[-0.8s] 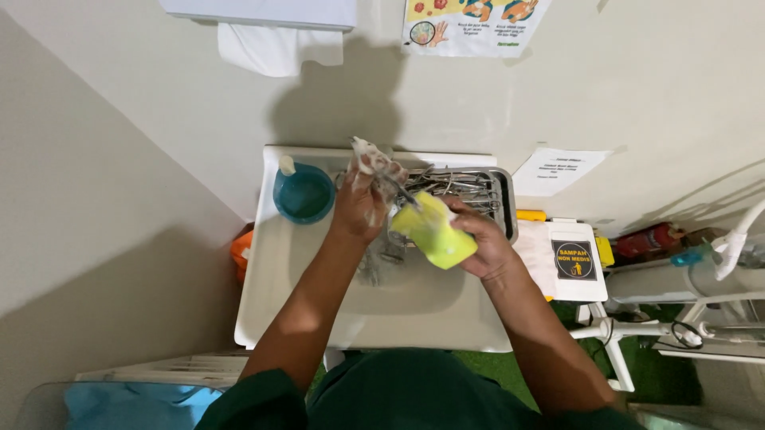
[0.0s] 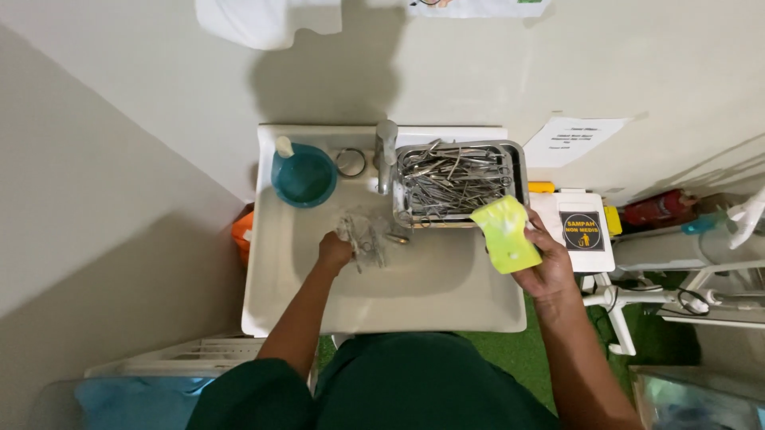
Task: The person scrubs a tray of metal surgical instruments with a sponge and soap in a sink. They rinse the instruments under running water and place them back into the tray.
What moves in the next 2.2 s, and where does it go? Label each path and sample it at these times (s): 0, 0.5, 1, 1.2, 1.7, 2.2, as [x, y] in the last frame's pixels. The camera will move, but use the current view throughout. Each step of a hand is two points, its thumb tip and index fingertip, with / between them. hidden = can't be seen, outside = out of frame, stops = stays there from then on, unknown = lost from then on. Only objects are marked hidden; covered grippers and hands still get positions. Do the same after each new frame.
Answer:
yellow-green sponge: [507, 234] [534, 228] [575, 230] [576, 227] [561, 220] [508, 201]
bunch of metal instruments: hidden hidden hidden [460, 162] [449, 160] [445, 170]
left hand: [353, 248]/[348, 243] [398, 216]/[399, 209] [442, 164]/[437, 156] [468, 172]/[456, 167] [449, 167]/[445, 162] [427, 150]/[438, 147]
right hand: [528, 230]/[517, 208] [558, 225]/[543, 204] [600, 228]/[586, 206] [600, 225]/[587, 205] [583, 215]/[565, 194] [514, 203]/[512, 176]

